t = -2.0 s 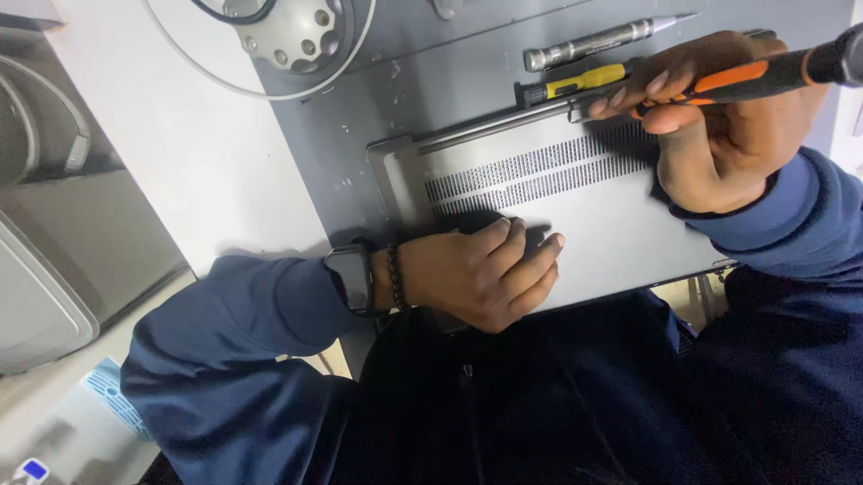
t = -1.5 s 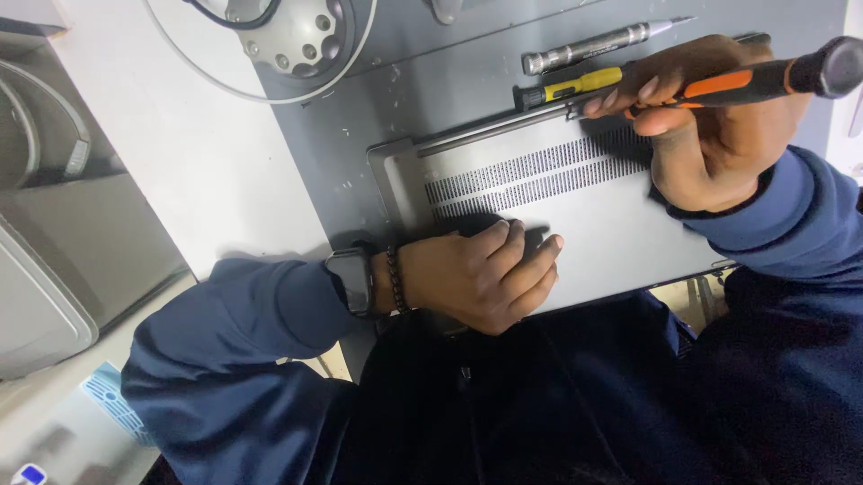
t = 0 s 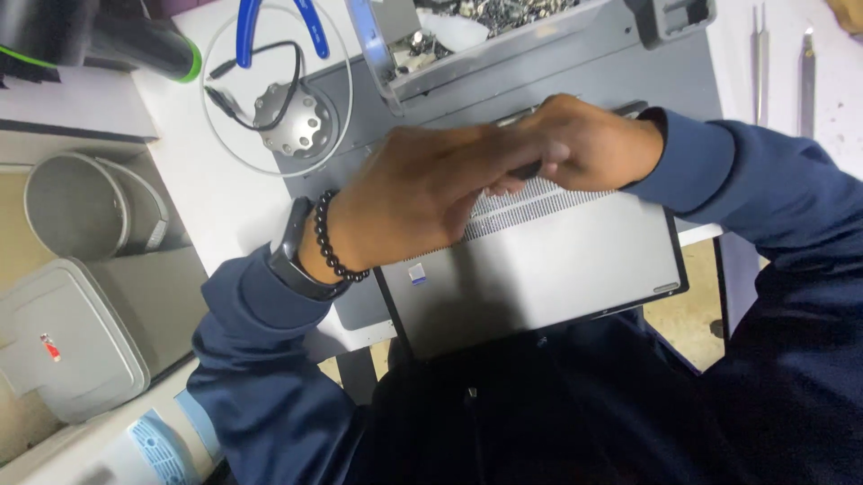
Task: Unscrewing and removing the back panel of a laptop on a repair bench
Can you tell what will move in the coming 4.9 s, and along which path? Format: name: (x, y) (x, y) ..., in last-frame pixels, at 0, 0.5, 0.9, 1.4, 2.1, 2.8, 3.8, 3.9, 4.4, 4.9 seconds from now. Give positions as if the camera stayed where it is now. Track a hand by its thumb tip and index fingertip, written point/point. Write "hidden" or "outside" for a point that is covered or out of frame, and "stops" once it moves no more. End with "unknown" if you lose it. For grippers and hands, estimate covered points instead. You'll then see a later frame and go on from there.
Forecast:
orange and black screwdriver: (526, 167) (521, 189) (525, 203) (573, 58) (530, 62) stops
yellow and black screwdriver: (499, 138) (499, 138) (499, 138) (499, 138) (499, 138) (516, 141) (540, 186) (535, 194) (549, 214) (542, 208)
left hand: (459, 163)/(547, 151) (531, 209)/(530, 165) (552, 248)/(517, 149) (473, 151)/(465, 153) (466, 153)/(447, 153) (482, 177)/(475, 150) (476, 221)/(525, 213) (476, 226)/(523, 228) (502, 243)/(532, 243) (488, 249)/(514, 247)
right hand: (540, 156)/(522, 172) (526, 182)/(497, 168) (516, 182)/(511, 170) (608, 49)/(591, 39) (572, 107)/(568, 105) (565, 104)/(537, 110) (545, 165)/(517, 154) (542, 191)/(525, 165) (540, 212)/(569, 196) (521, 222)/(563, 194)

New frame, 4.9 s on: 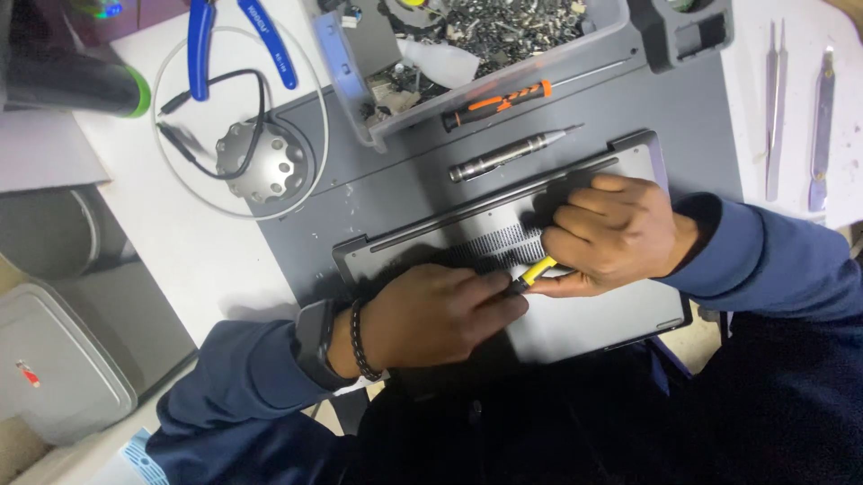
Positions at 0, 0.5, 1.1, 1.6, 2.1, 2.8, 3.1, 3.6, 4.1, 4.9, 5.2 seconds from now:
yellow and black screwdriver: (546, 264) (553, 256) (557, 261) (556, 289) (566, 244) (564, 230) (550, 214) (545, 210) (539, 222) (507, 257) (508, 240)
left hand: (488, 309)/(516, 307) (501, 312)/(525, 299) (503, 305)/(537, 292) (523, 348)/(516, 328) (508, 367)/(517, 343) (510, 325)/(517, 290) (510, 326)/(519, 288) (509, 327)/(520, 288) (511, 326)/(521, 286) (507, 323)/(516, 292) (505, 324)/(514, 291)
right hand: (524, 284)/(568, 247) (535, 279)/(572, 245) (540, 284)/(579, 248) (532, 288)/(526, 266) (536, 268)/(496, 242) (544, 264)/(554, 206) (550, 231)/(557, 178) (532, 215)/(540, 185) (531, 231)/(527, 226) (510, 240)/(492, 239) (505, 245)/(497, 224)

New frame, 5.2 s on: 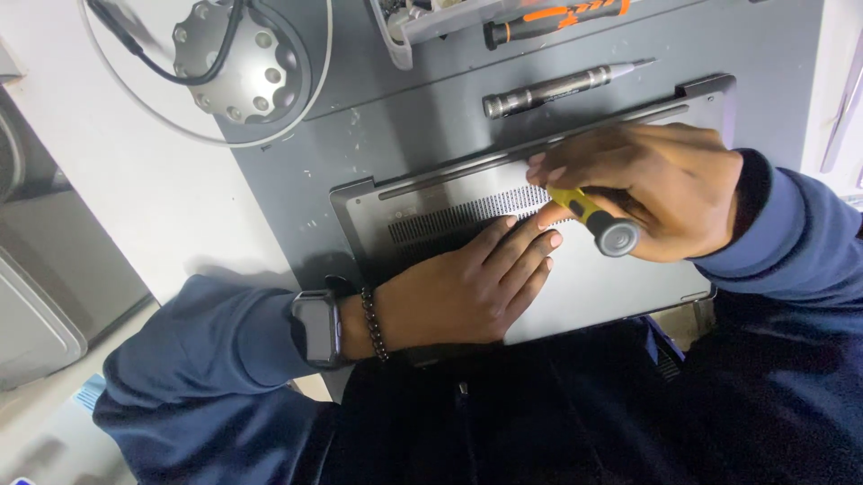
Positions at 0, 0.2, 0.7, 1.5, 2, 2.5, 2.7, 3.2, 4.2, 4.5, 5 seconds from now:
yellow and black screwdriver: (572, 202) (575, 208) (543, 208) (532, 76) stops
left hand: (534, 297)/(544, 259) (545, 300)/(538, 262) (523, 194)/(478, 187) (505, 176)/(489, 155) (507, 190)/(486, 172) (508, 204)/(496, 169) (504, 202)/(476, 181) (498, 206)/(437, 199) (448, 226)/(374, 197) (448, 223)/(378, 190) (451, 219)/(381, 181)
right hand: (571, 208)/(560, 180) (530, 235)/(574, 184) (581, 207)/(549, 170) (600, 71)/(580, 53) (608, 72)/(567, 46) (604, 67)/(568, 49) (603, 67)/(573, 49) (590, 112)/(575, 89) (647, 127)/(677, 100) (628, 140)/(681, 109) (621, 140)/(676, 106)

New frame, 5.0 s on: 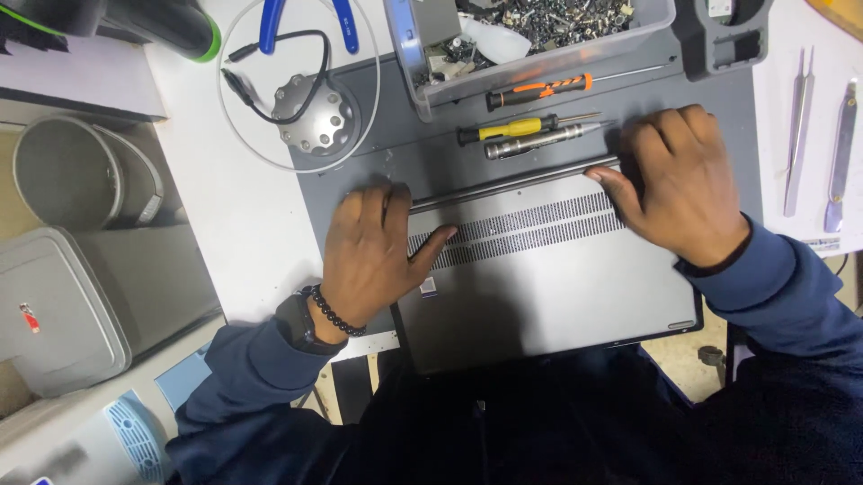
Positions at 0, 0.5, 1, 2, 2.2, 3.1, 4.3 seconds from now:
left hand: (454, 227)/(402, 193) (460, 225)/(411, 196) (449, 225)/(423, 191) (485, 217)/(438, 198) (480, 216)/(443, 191) (482, 215)/(459, 187) (508, 230)/(449, 185)
right hand: (592, 174)/(637, 151) (576, 182)/(629, 144) (566, 180)/(629, 148) (668, 105)/(670, 110) (732, 93)/(708, 92) (614, 157)/(636, 139) (554, 203)/(600, 157)

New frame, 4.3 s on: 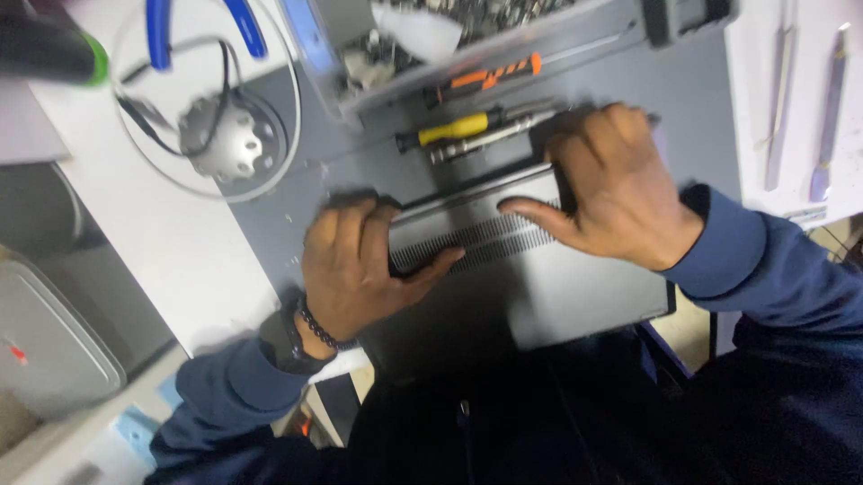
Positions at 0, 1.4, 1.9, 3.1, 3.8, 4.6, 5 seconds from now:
left hand: (462, 251)/(390, 211) (395, 227)/(355, 207) (392, 234)/(333, 220) (481, 409)/(495, 324) (473, 361)/(492, 321) (445, 300)/(446, 277) (449, 297)/(449, 271)
right hand: (510, 216)/(558, 156) (529, 167)/(549, 148) (545, 157)/(560, 150) (531, 148)/(544, 144) unknown

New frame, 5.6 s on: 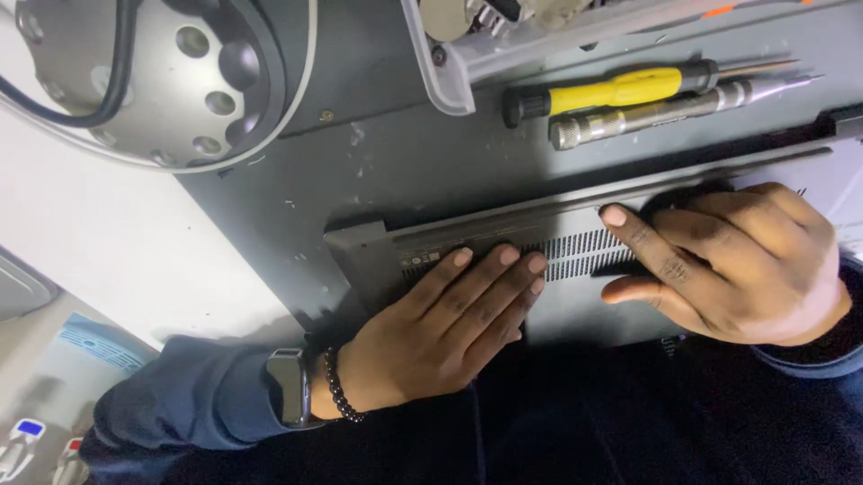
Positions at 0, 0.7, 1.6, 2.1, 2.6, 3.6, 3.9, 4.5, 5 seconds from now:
yellow and black screwdriver: (642, 86) (642, 86) (642, 86) (642, 86) (642, 86) (642, 86) (642, 86) (641, 90) outside
left hand: (524, 330)/(541, 282) (584, 309)/(586, 273) (591, 269)/(603, 234) (607, 263)/(617, 235) (631, 254)/(610, 222) (604, 255)/(567, 243) (602, 270)/(576, 247) (603, 266)/(578, 246) (609, 267)/(578, 248)
right hand: (605, 292)/(612, 211) (587, 293)/(596, 223) (668, 285)/(676, 255) (702, 294)/(695, 259) (721, 309)/(708, 278) (749, 223)/(774, 141) (735, 127)/(746, 76) (759, 132)/(724, 101) outside

